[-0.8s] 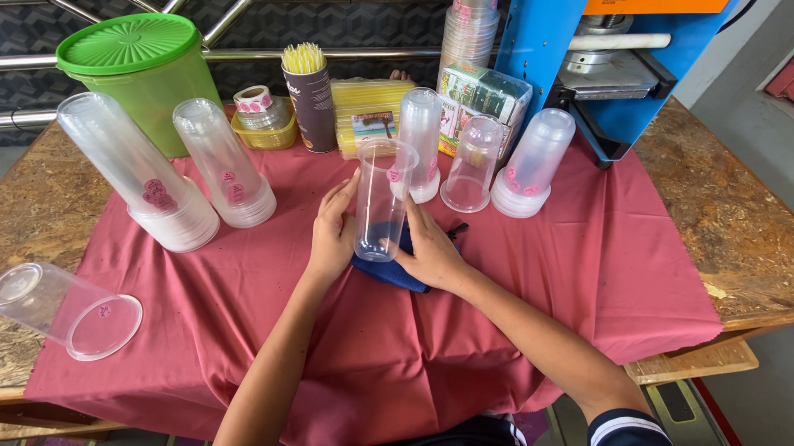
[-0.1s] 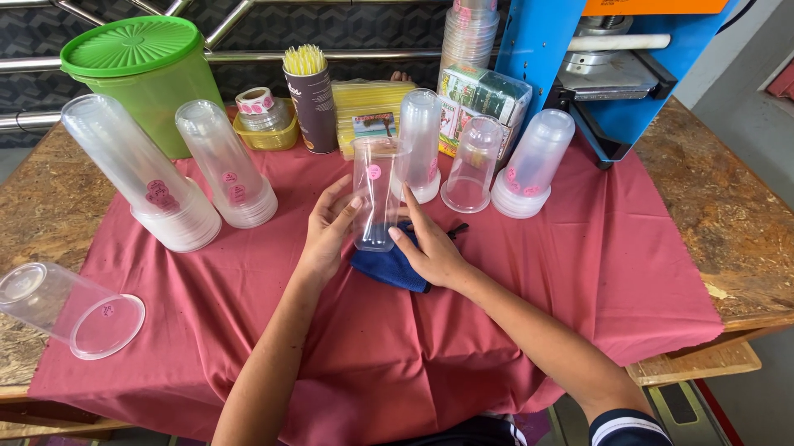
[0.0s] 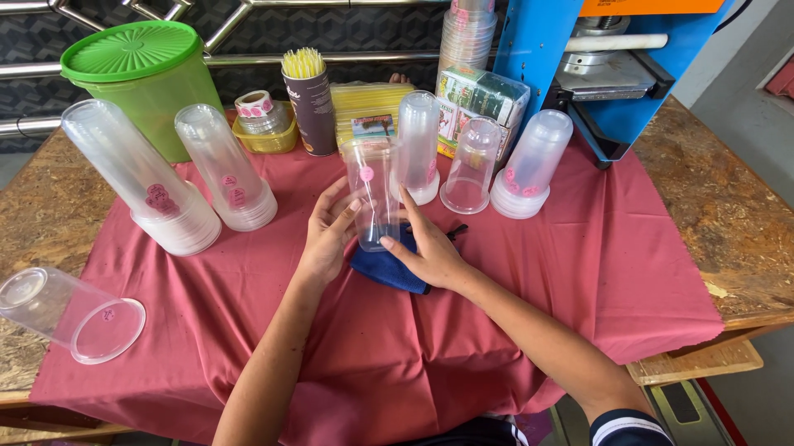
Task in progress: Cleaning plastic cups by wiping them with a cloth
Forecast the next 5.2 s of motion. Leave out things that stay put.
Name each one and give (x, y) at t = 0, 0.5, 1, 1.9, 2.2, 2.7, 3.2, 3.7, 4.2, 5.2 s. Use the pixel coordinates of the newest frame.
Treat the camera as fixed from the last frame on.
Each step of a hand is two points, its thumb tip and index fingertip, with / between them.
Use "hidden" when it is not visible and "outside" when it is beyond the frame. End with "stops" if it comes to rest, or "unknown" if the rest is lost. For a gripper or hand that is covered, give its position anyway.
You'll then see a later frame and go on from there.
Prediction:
clear plastic cup with pink sticker: (376, 195) (376, 188) (368, 187) (315, 133) (230, 88) (186, 108) (221, 157) (214, 156) stops
short stack of clear plastic cups: (418, 146) (418, 146) (418, 146) (418, 146) (418, 146) (418, 146) (418, 146) (418, 146) (413, 149) (374, 166)
left hand: (358, 202)/(346, 178) (356, 205)/(322, 175) (366, 211)/(384, 184) (291, 202)/(258, 181) (298, 209)/(264, 190) (303, 211)/(272, 192) (311, 218)/(291, 211) (312, 213)/(287, 193) (331, 215)/(317, 211) (369, 220)/(324, 179)
right hand: (387, 241)/(403, 184) (391, 233)/(401, 184) (391, 236)/(410, 178) (357, 153)/(370, 103) (252, 80)/(248, 22) (149, 84)/(145, 51) (188, 130)/(184, 108) (219, 182)/(214, 114) (386, 172)/(430, 136) (364, 188)/(385, 169)

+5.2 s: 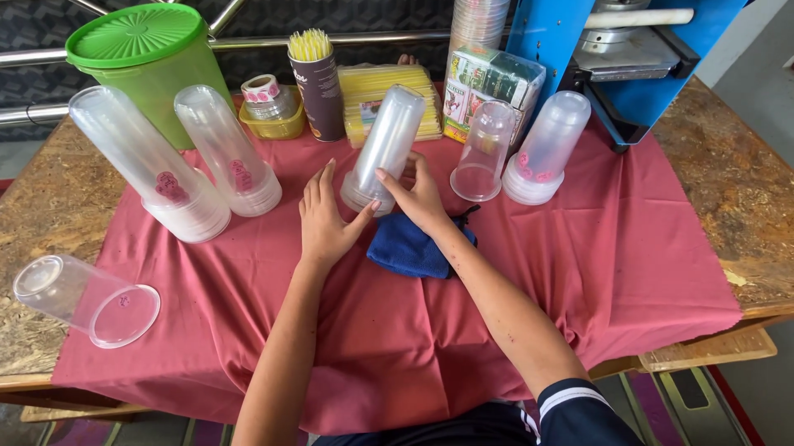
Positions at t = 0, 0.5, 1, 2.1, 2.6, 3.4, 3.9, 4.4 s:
short stack of clear plastic cups: (383, 150) (383, 164) (383, 164) (384, 166) (390, 171) stops
left hand: (378, 206)/(333, 164) (388, 218)/(345, 170) (386, 215)/(339, 163) (370, 197)/(328, 162) (373, 196)/(343, 166) (364, 191)/(344, 169) (351, 184)/(349, 176) (341, 181)/(375, 178)
right hand: (373, 173)/(395, 153) (374, 180)/(390, 155) (380, 175)/(393, 149) (385, 164)/(396, 150) (394, 157)/(399, 148) stops

